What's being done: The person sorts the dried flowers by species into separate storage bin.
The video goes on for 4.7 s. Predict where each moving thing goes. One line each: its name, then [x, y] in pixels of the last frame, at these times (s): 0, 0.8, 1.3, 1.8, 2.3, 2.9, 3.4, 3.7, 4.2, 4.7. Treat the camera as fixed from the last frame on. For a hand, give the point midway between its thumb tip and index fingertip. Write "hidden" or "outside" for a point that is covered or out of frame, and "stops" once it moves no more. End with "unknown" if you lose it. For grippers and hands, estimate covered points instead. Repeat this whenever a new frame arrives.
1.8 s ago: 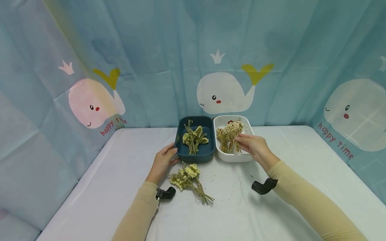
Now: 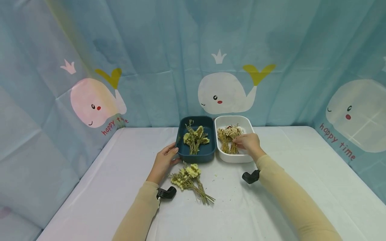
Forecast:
yellow dried flower bunch: [195, 176] [195, 176] [195, 176] [195, 176] [195, 176] [195, 176] [195, 177] [195, 177] [203, 176] [203, 162]
right hand: [230, 139] [216, 156] [209, 168] [205, 177] [199, 181] [194, 183] [191, 184] [191, 184] [199, 183] [200, 168]

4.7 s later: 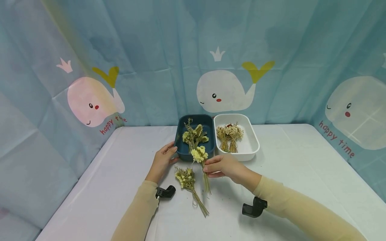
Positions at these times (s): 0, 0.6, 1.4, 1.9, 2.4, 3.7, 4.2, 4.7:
yellow dried flower bunch: [202, 161] [200, 135] [196, 132] [195, 133] [188, 141] stops
right hand: [199, 167] [196, 140] [192, 135] [191, 136] [194, 136] [194, 179] [190, 189] [187, 194]

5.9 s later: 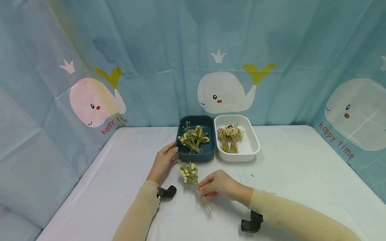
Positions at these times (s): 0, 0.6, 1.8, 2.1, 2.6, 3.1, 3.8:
yellow-green dried flower bunch: [192, 179] [195, 162] [201, 131] [200, 129] [199, 131] [198, 132] [198, 136]
right hand: [193, 191] [196, 175] [196, 138] [195, 135] [193, 138] [193, 140] [204, 137]

